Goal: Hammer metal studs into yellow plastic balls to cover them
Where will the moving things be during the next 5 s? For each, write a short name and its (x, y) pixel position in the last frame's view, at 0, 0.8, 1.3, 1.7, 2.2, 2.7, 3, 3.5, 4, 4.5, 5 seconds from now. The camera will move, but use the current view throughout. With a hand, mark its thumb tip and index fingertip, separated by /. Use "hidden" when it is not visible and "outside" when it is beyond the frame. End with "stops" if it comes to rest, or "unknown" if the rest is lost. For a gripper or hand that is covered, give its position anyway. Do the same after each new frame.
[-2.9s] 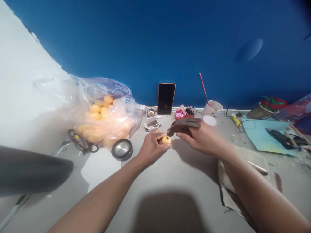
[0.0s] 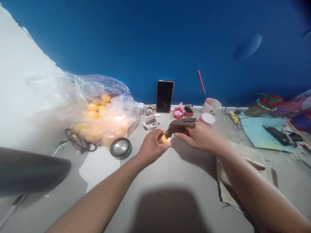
claw hammer with wooden handle: (178, 125) (178, 125) (179, 125) (178, 125) (178, 124) (180, 123) (180, 123) (182, 124) (179, 130) (176, 134) (180, 126)
right hand: (177, 133)/(170, 132) (177, 133)/(171, 131) (177, 134)/(171, 132) (178, 133)/(171, 131) (177, 133)/(171, 132) (178, 133)/(171, 132) (177, 133)/(172, 132) (181, 128)/(181, 125) (185, 132)/(186, 130) (176, 130)/(177, 132) (174, 131)/(175, 132)

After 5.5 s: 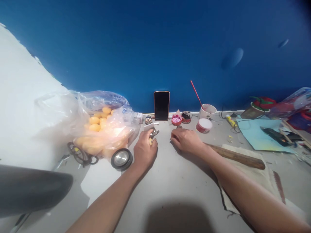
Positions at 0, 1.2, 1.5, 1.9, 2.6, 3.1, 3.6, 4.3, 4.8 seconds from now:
yellow plastic ball: (151, 141) hidden hidden hidden (160, 148) (161, 146) (162, 142) stops
small cardboard box of studs: (152, 132) (168, 139) (166, 139) (159, 137) (152, 134) stops
left hand: (153, 140)/(154, 132) (167, 150)/(168, 155) (165, 149)/(166, 154) (158, 144)/(160, 145) (169, 147)/(168, 146) (165, 148)/(167, 146) (168, 143)/(167, 135) stops
right hand: (173, 138)/(174, 139) (174, 144)/(174, 148) (171, 143)/(173, 146) (170, 138)/(172, 142) (164, 141)/(170, 144) (167, 144)/(169, 145) (169, 139)/(170, 141) stops

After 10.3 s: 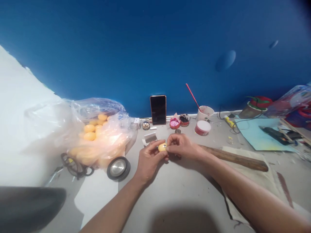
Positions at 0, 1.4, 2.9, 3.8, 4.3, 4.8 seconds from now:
claw hammer with wooden handle: (177, 136) (176, 130) (173, 135) (175, 132) (176, 131) (171, 138)
small metal stud: (166, 148) (160, 143) hidden hidden (164, 147) (162, 148)
left hand: (169, 152)/(165, 143) (164, 149)/(157, 142) (167, 153)/(162, 145) (167, 152)/(160, 145) (169, 154)/(165, 145) (168, 155)/(164, 146)
right hand: (167, 151)/(169, 149) (179, 137)/(178, 136) (176, 141)/(175, 139) stops

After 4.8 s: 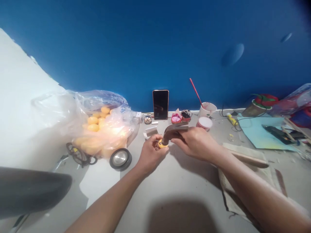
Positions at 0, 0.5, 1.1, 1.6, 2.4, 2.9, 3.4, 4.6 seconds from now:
claw hammer with wooden handle: (173, 131) (176, 132) (174, 138) stops
left hand: (169, 148)/(165, 140) (167, 145)/(165, 137) (161, 137)/(163, 132) (166, 142)/(165, 135) (165, 142)/(162, 138) (166, 143)/(161, 140) (167, 146)/(163, 142) (166, 142)/(161, 139)
right hand: (176, 136)/(175, 135) (180, 133)/(181, 130) (181, 140)/(182, 138) (168, 147)/(164, 135) (164, 149)/(159, 139) (162, 152)/(157, 139) (163, 152)/(157, 142) (166, 148)/(163, 141)

